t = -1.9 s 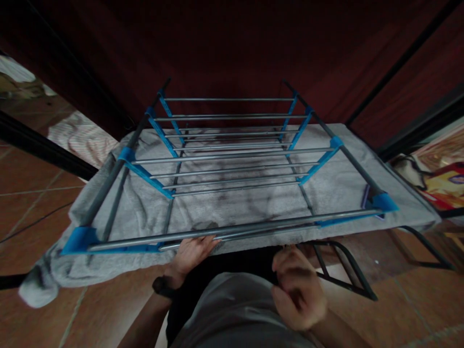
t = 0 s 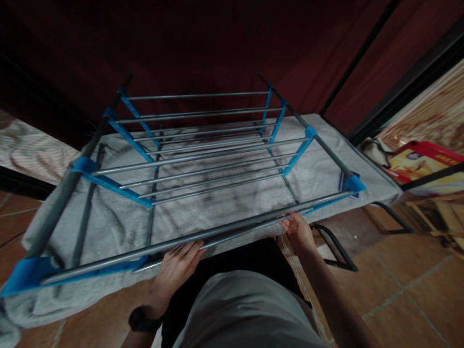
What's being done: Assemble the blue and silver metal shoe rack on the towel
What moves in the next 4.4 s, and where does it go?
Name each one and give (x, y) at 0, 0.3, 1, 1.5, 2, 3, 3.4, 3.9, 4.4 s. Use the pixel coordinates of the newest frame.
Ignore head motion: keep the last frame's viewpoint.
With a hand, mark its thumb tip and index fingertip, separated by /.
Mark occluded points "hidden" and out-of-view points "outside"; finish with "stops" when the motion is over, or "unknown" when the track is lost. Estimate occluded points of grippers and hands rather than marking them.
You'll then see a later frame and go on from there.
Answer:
thin silver metal rod: (244, 232) (244, 232) (241, 232) (239, 233) (235, 233) (236, 217) stops
left hand: (202, 252)/(203, 245) (202, 253)/(204, 246) (202, 253)/(201, 245) (201, 253)/(199, 246) (198, 253)/(198, 248) (191, 240)/(195, 233) (187, 242)/(194, 233) (195, 240)/(200, 233) (194, 239)/(198, 233)
right hand: (291, 212)/(289, 213) (290, 212)/(290, 213) (289, 213)/(289, 214) (285, 215)/(287, 216) (282, 214)/(284, 213) (278, 212)/(283, 210) (279, 213)/(281, 208) (279, 209)/(283, 209) (281, 209)/(281, 205)

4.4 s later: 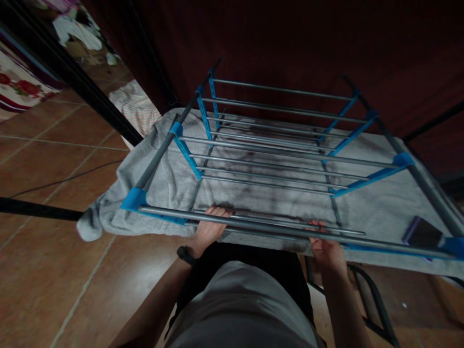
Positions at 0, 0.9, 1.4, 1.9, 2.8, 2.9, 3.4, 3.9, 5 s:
thin silver metal rod: (270, 218) (273, 218) (271, 219) (271, 222) (271, 218) (271, 218) (270, 220) (270, 224) (278, 228)
left hand: (228, 220)/(232, 216) (232, 219)/(238, 214) (232, 221)/(238, 214) (232, 221)/(238, 215) (231, 219)/(235, 215) (231, 219)/(235, 215) (230, 222)/(235, 217) (228, 227)/(227, 224) (220, 225)/(228, 220)

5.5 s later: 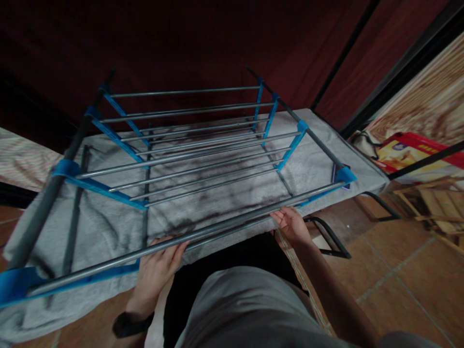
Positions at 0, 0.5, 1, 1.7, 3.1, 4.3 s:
thin silver metal rod: (238, 222) (238, 223) (238, 222) (236, 221) (230, 216) (227, 215)
left hand: (173, 250)/(189, 242) (174, 250)/(190, 242) (176, 251)/(190, 243) (185, 251)/(190, 240) (185, 240)/(188, 233) (186, 236)/(187, 234)
right hand: (281, 208)/(286, 210) (281, 208)/(286, 210) (281, 208)/(286, 209) (279, 210)/(285, 212) (274, 201)/(277, 200) (273, 206)/(277, 203)

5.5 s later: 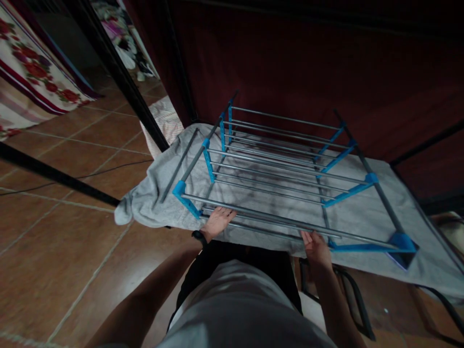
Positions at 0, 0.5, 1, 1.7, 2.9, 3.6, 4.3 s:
thin silver metal rod: (265, 220) (268, 221) (267, 225) (273, 225) (280, 218) (277, 222) (277, 223)
right hand: (313, 233)/(316, 234) (322, 234)/(324, 239) (319, 232)/(323, 237) (320, 231)/(323, 233) (322, 223)/(322, 226) (324, 227)/(323, 228) (324, 228)/(322, 229)

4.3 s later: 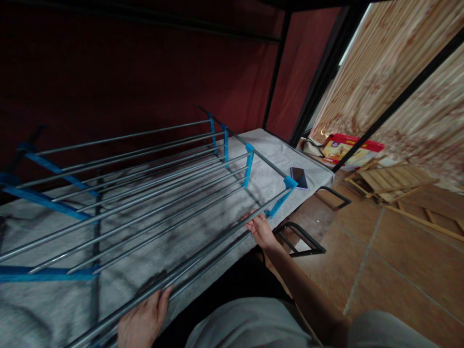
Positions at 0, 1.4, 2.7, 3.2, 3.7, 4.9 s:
thin silver metal rod: (216, 247) (204, 245) (199, 243) (204, 249) (209, 253) (207, 261)
left hand: (170, 292)/(162, 293) (163, 286)/(165, 280) (158, 277)/(162, 271) (163, 292)/(168, 281) (163, 303)/(168, 297) (157, 308)/(161, 305)
right hand: (251, 214)/(253, 214) (245, 209)/(247, 210) (242, 211)/(245, 211) unknown

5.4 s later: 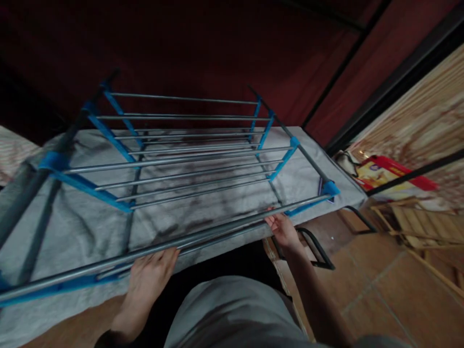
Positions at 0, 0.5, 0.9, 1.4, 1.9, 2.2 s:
left hand: (174, 252)/(174, 251) (174, 256)/(175, 248) (173, 256)/(176, 247) (173, 269)/(176, 259) (168, 273)/(173, 264) (169, 272)/(172, 263)

